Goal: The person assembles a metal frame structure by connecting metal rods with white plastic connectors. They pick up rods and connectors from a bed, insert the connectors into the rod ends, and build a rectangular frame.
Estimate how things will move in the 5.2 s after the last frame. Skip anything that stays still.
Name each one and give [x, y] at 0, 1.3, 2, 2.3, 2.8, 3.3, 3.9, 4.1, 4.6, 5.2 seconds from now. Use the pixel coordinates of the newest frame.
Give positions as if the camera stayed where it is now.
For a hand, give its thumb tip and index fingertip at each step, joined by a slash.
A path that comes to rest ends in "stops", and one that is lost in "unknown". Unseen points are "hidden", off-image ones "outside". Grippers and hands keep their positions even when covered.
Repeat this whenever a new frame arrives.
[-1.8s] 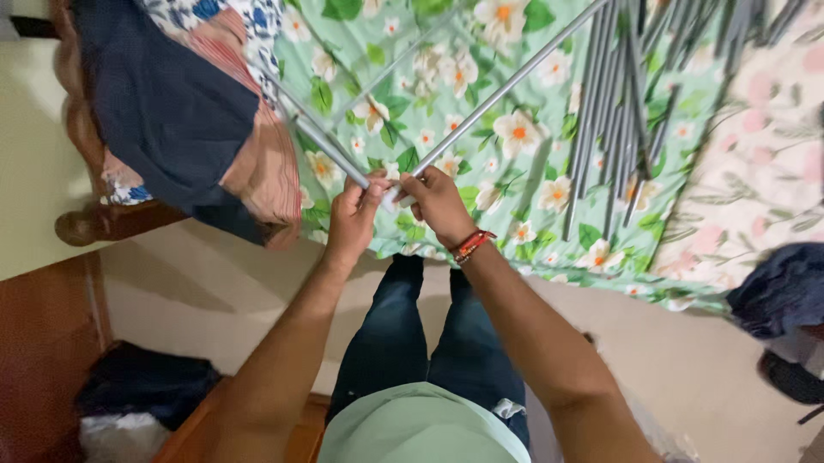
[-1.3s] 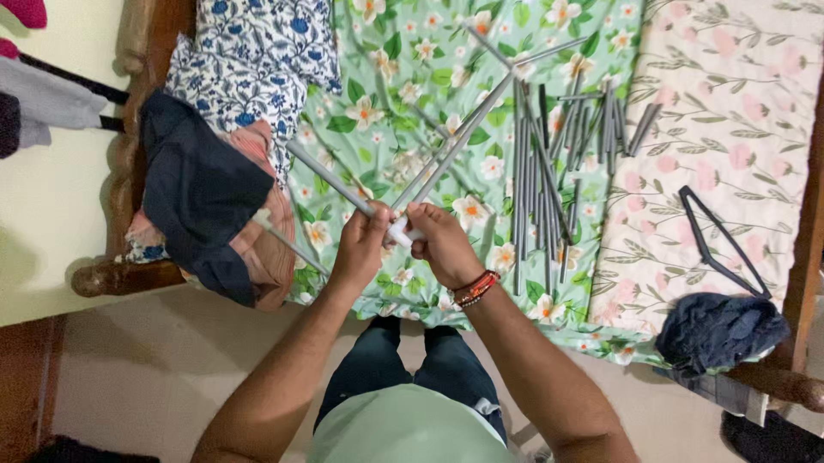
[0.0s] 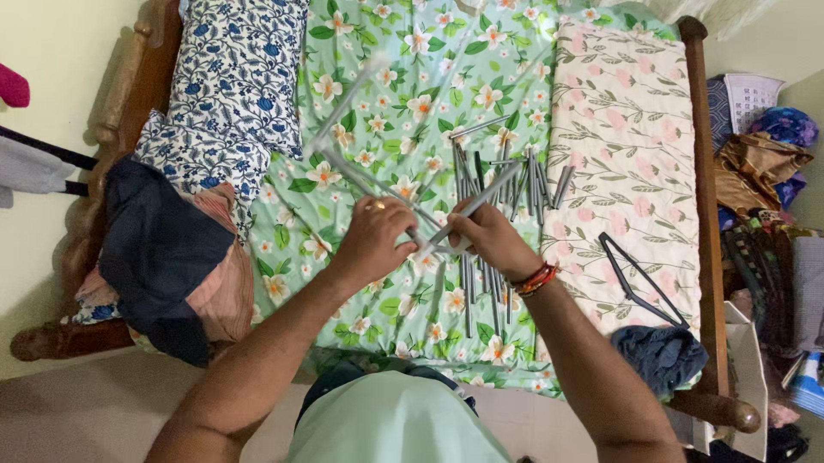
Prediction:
metal rod frame with white connectors: [406, 186] [443, 190] [437, 188] [437, 188] [428, 189] [447, 191] stops
left hand: [414, 248]/[409, 230] [392, 234]/[402, 239] [395, 221]/[396, 242] [389, 224]/[392, 239] [381, 223]/[373, 206] [432, 267]/[428, 255] [455, 282]/[452, 268] stops
right hand: [451, 216]/[451, 227] [467, 283]/[488, 280] [450, 274]/[470, 281] [461, 280]/[471, 272] [523, 280]/[513, 265] [520, 279]/[510, 260] [506, 286]/[499, 252] [503, 285]/[497, 255] [499, 286]/[493, 254] [490, 284]/[496, 253]

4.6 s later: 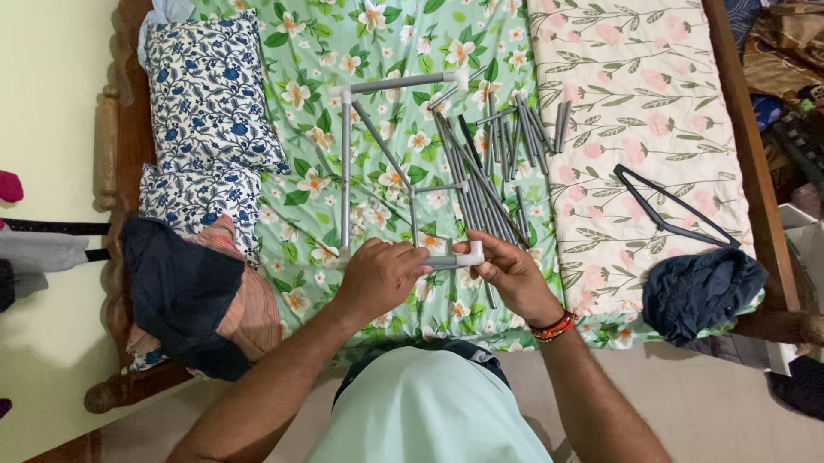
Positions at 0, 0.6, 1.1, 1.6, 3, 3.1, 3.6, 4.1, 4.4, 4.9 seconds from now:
metal rod frame with white connectors: [400, 177] [403, 175] [405, 178] [404, 178] [308, 215] [307, 220] [319, 253] [330, 245] [332, 239] [335, 236]
white plastic connector: [472, 255] [477, 253] [479, 259] [475, 258] [237, 259] [223, 265] [228, 321] [255, 322] [254, 314] [218, 288]
left hand: [428, 273]/[425, 258] [431, 272]/[428, 259] [438, 274]/[432, 263] [442, 271]/[436, 258] [228, 272]/[227, 260] [217, 281]/[216, 269] [238, 323]/[229, 314] [261, 319]/[258, 315] [260, 311]/[257, 308] [234, 294]/[231, 294]
right hand: [480, 266]/[470, 233] [468, 266]/[470, 232] [467, 265]/[467, 240] [463, 261]/[464, 234] [466, 292]/[469, 285] [465, 293]/[468, 287] [464, 300]/[469, 294] [462, 303]/[470, 297] [473, 301]/[481, 296] [473, 298]/[481, 292]

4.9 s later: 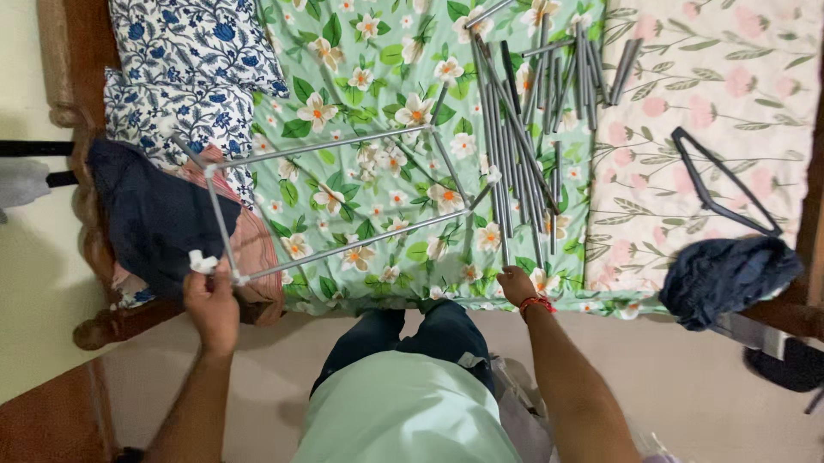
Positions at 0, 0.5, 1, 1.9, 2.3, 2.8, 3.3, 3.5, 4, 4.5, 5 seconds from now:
metal rod frame with white connectors: [340, 199] [354, 197] [354, 189] [368, 202] [352, 205] [341, 209] [341, 207] [340, 208] [339, 210] [343, 208] [345, 207]
white plastic connector: [202, 262] [202, 256] [217, 236] [244, 186] [222, 196] [209, 214] [211, 218] [213, 219] [215, 224] [222, 222] [221, 221]
long gray metal rod: [518, 126] [518, 126] [518, 126] [545, 196] [432, 186] [414, 175] [411, 172] [412, 173] [413, 178] [413, 188] [409, 193]
left hand: [222, 270]/[218, 269] [230, 261]/[227, 261] [240, 245]/[232, 241] [246, 204]/[244, 196] [226, 212]/[229, 209] [215, 228]/[221, 223] [215, 232]/[223, 225] [215, 234]/[222, 225] [219, 234]/[226, 229] [225, 229]/[233, 225] [224, 232]/[234, 227]
right hand: [492, 270]/[500, 262] [475, 238]/[479, 221] [484, 224]/[486, 218] [568, 257]/[564, 257] [578, 198]/[574, 196] [561, 170]/[559, 168] [556, 158]/[555, 157] [556, 156]/[555, 155] [553, 164]/[552, 164] [550, 184]/[543, 183] [542, 192]/[539, 191]

